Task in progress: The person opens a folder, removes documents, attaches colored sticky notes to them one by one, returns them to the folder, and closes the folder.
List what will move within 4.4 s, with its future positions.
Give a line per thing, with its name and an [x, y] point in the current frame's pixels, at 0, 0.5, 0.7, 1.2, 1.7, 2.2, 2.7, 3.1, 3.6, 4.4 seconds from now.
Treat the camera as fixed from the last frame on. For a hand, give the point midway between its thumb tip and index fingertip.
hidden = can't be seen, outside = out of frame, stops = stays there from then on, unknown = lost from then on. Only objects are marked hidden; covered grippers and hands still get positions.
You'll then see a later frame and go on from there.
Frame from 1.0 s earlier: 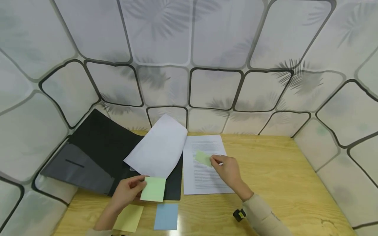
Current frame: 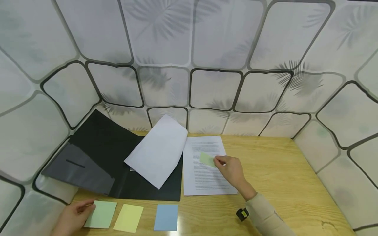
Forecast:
single green sticky note: [207, 160] [207, 160] [208, 160] [205, 160] [202, 161] [197, 166] [199, 169] [199, 174] [202, 177] [199, 178]
left hand: [95, 202] [93, 201] [101, 198] [143, 176] [179, 166] [191, 166] [192, 168] [194, 174] [196, 179] [195, 181]
right hand: [214, 159] [214, 159] [214, 159] [212, 160] [208, 161] [204, 166] [205, 165] [205, 169] [206, 170] [202, 173]

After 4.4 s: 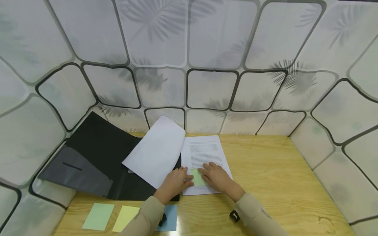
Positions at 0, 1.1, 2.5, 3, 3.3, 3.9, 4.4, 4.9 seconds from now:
printed white document pages: [204, 162] [204, 162] [195, 162] [194, 163] [198, 163] [203, 163] stops
left hand: [194, 180] [192, 176] [135, 149] [151, 152] [169, 154] [195, 161] [207, 162] [200, 165]
right hand: [201, 173] [207, 173] [207, 173] [207, 173] [207, 173] [211, 158] [210, 154] [220, 156]

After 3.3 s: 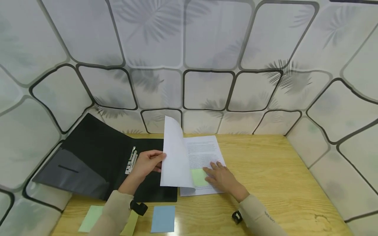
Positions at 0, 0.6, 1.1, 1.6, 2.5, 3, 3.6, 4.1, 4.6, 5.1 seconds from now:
printed white document pages: [195, 163] [200, 163] [203, 162] stops
left hand: [166, 155] [193, 161] [204, 162] [197, 166] [180, 172] [182, 169] [183, 166] [183, 164] stops
right hand: [205, 173] [209, 158] [207, 154] [217, 156] [221, 165] stops

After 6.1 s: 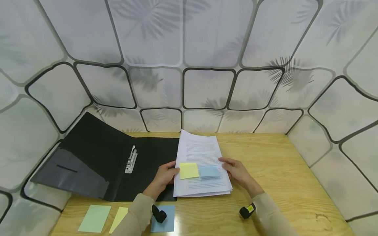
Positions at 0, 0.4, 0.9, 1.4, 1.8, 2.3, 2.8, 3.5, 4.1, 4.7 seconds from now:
printed white document pages: [201, 163] [200, 165] [201, 164] [201, 163] [200, 162] [201, 163] [201, 158] [197, 161] [196, 163] [193, 162]
black clip folder: [113, 165] [113, 165] [113, 165] [113, 165] [113, 165] [113, 165] [114, 165] [145, 163] [157, 163] [157, 163]
left hand: [179, 165] [178, 165] [172, 162] [138, 165] [102, 182] [70, 190] [64, 184] [103, 181] [119, 185] [119, 187]
right hand: [221, 162] [219, 163] [219, 162] [220, 159] [219, 157] [220, 159] [221, 157] [216, 159] [215, 159] [212, 157]

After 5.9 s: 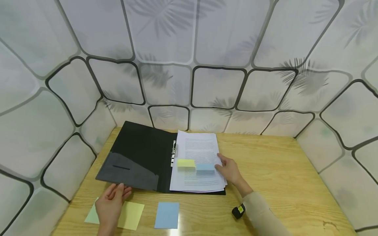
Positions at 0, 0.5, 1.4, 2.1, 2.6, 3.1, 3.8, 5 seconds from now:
left hand: [119, 182] [120, 181] [155, 157] [173, 148] [172, 150] [172, 154] [173, 158] [111, 157]
right hand: [217, 159] [216, 161] [211, 169] stops

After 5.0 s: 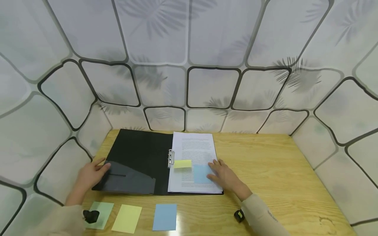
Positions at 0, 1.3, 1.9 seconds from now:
black clip folder: [159, 162] [169, 162] [185, 153]
left hand: [107, 159] [173, 139] [190, 143]
right hand: [208, 169] [194, 135] [193, 127]

